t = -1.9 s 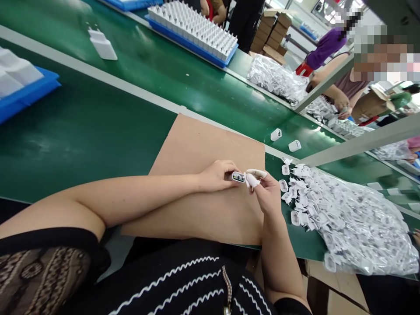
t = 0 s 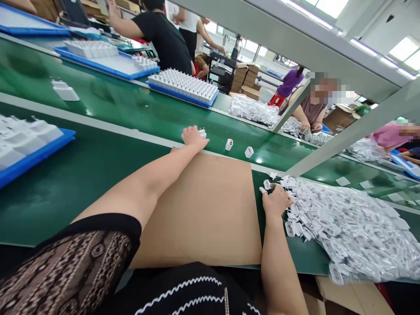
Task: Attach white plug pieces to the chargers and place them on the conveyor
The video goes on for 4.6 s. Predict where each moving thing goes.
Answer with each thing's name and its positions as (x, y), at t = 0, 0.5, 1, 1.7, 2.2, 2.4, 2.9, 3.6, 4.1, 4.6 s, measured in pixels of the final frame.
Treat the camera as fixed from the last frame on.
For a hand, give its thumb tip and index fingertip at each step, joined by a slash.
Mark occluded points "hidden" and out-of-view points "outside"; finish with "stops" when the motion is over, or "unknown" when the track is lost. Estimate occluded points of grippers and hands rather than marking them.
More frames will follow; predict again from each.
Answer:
white charger body: (201, 136) (127, 122) stops
white charger body: (229, 144) (227, 145) (215, 186) (202, 186) (198, 185) (200, 186) (214, 141) (158, 125) stops
white charger body: (249, 151) (249, 151) (249, 151) (249, 151) (249, 151) (249, 151) (249, 151) (199, 136) (219, 194) (205, 189)
white plug piece: (203, 132) (124, 116) stops
white plug piece: (267, 185) (249, 182) (236, 188) (212, 183) (209, 184) (211, 185) (218, 138) (156, 120) stops
white plug piece: hidden hidden hidden hidden hidden hidden hidden (260, 176) (233, 191) (199, 185)
left hand: (209, 140)/(202, 130) (227, 150)/(229, 142) (226, 196)/(227, 181) (224, 192)/(225, 189) (224, 191)/(224, 190) (224, 192)/(224, 190) (221, 146)/(221, 142) (200, 140)/(197, 131) (232, 202)/(223, 190) (221, 196)/(220, 193)
right hand: (267, 190)/(271, 187) (248, 189)/(250, 179) (239, 191)/(240, 183) (228, 184)/(226, 179) (233, 185)/(227, 189) (231, 187)/(225, 188) (267, 179)/(273, 175) (262, 175)/(256, 173) (235, 187)/(238, 181) (227, 190)/(220, 185)

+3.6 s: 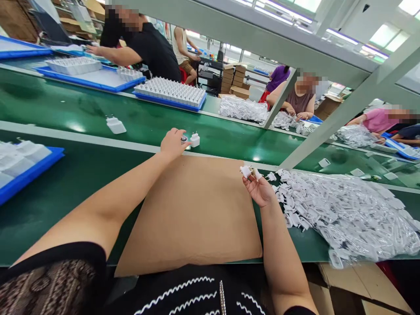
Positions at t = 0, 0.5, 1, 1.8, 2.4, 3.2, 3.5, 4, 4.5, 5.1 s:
white charger body: (184, 138) (212, 193) (198, 189) (193, 189) (209, 158) (191, 142) stops
white charger body: (324, 163) (324, 163) (324, 163) (324, 163) (324, 163) (250, 153) (247, 155) (209, 186) (202, 184) (202, 183)
white plug piece: (246, 171) (220, 188) (186, 185) (187, 186) (209, 154) (191, 137) stops
white plug piece: hidden hidden hidden hidden hidden (251, 175) (257, 174) (214, 186) (205, 183) (207, 183)
left hand: (190, 144)/(187, 135) (227, 200)/(217, 190) (215, 196)/(214, 193) (215, 197)/(214, 194) (212, 164)/(209, 160) (244, 159)/(251, 148) (244, 158)/(245, 155) (224, 195)/(223, 188) stops
right hand: (252, 171)/(248, 170) (227, 185)/(230, 179) (219, 189)/(212, 185) (220, 189)/(211, 186) (263, 181)/(265, 175) (247, 178)/(246, 172) (248, 174)/(251, 171) (226, 188)/(224, 182) stops

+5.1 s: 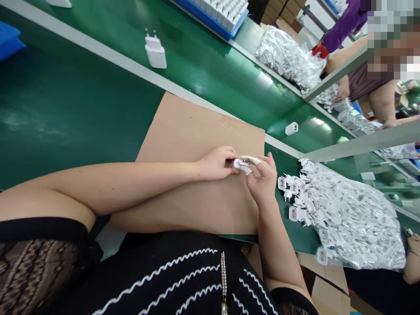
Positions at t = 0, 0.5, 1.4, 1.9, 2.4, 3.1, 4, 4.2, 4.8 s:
white charger body: (236, 164) (263, 143) hidden hidden hidden hidden hidden hidden hidden
white charger body: (291, 129) (291, 129) (282, 118) (257, 178) (236, 173) (241, 177) (76, 9) stops
white charger body: (341, 166) (341, 166) (341, 166) (341, 166) (341, 166) (341, 166) (341, 166) (263, 123) (236, 160)
white plug piece: (240, 164) (257, 133) outside outside outside outside hidden hidden hidden
white plug piece: hidden hidden (301, 170) (260, 167) (243, 168) (244, 170) outside stops
white plug piece: hidden hidden hidden hidden hidden hidden (276, 166) (272, 167) (252, 165)
left hand: (241, 171)/(241, 167) (242, 140)/(241, 131) (279, 120)/(273, 114) (244, 176)/(249, 168) (242, 175)/(238, 171) (243, 177)/(238, 173) (264, 129)/(278, 112) (270, 127)/(273, 123) (242, 176)/(244, 162)
right hand: (248, 167)/(243, 159) (288, 177)/(291, 168) (290, 161)/(283, 157) (259, 166)/(258, 157) (252, 169)/(242, 158) (246, 170)/(238, 160) (277, 166)/(278, 156) (275, 168)/(275, 158) (255, 164)/(257, 155)

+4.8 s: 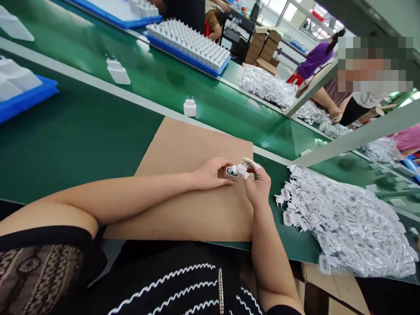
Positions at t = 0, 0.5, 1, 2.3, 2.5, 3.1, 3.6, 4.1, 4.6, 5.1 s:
white charger body: (231, 171) (227, 169) (225, 170) (231, 186) (240, 150) (222, 111) (65, 50) stops
white charger body: (306, 153) (306, 153) (306, 153) (306, 153) (306, 153) (306, 153) (262, 133) (245, 150) (225, 168) (222, 165)
white plug piece: (240, 169) (221, 164) (226, 168) (235, 183) (243, 146) (223, 107) (54, 37) stops
white plug piece: hidden hidden hidden hidden hidden hidden (265, 171) (255, 183) (255, 187) (240, 165)
left hand: (233, 181)/(234, 168) (233, 177)/(232, 172) (234, 178)/(232, 173) (234, 181)/(235, 172) (233, 152)/(233, 144) (218, 119)/(213, 106) (257, 140)/(262, 126) (243, 154)/(244, 148) (228, 173)/(230, 167) (228, 174)/(229, 169)
right hand: (243, 169)/(244, 161) (241, 169)/(236, 163) (242, 174)/(234, 170) (289, 210)/(307, 209) (302, 218)/(312, 218) (276, 189)/(272, 184) (266, 173)/(270, 169) (264, 182)/(258, 172) (251, 188)/(251, 179) (240, 162)/(243, 162)

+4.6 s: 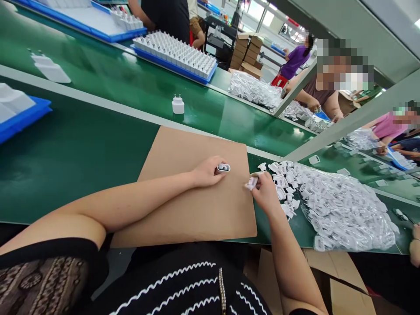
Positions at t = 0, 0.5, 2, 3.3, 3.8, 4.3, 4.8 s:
white charger body: (223, 168) (217, 166) (223, 145) (162, 112) stops
white plug piece: (251, 183) (236, 165) (227, 144) (159, 104) stops
white plug piece: hidden hidden hidden hidden (240, 173) (236, 174) (231, 174)
left hand: (225, 173)/(227, 168) (225, 174)/(226, 169) (226, 152)/(224, 151) unknown
right hand: (248, 185)/(247, 177) (235, 162)/(238, 162) (251, 168)/(256, 160) unknown

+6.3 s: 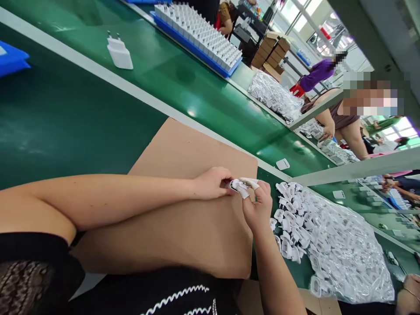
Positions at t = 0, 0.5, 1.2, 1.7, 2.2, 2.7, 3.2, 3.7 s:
white charger body: (234, 186) (231, 185) (229, 185) (230, 186) (229, 186) (232, 187) (221, 118) (205, 105)
white charger body: (283, 164) (283, 164) (283, 164) (283, 164) (283, 164) (283, 164) (283, 164) (218, 127)
white plug piece: (240, 186) (235, 185) (234, 185) (235, 186) (234, 186) (237, 187) (225, 115) (207, 98)
left hand: (236, 192)/(234, 186) (235, 193)/(233, 187) (234, 194)/(233, 187) (233, 194)/(233, 188) (233, 193)/(232, 188) (236, 195)/(234, 188) (225, 126)/(222, 121) (223, 133)/(231, 123)
right hand: (245, 189)/(240, 180) (246, 191)/(238, 186) (246, 189)/(240, 183) (247, 193)/(240, 189) (246, 193)/(240, 194) (243, 193)/(236, 185) (279, 196)/(278, 186) (272, 190)/(274, 182)

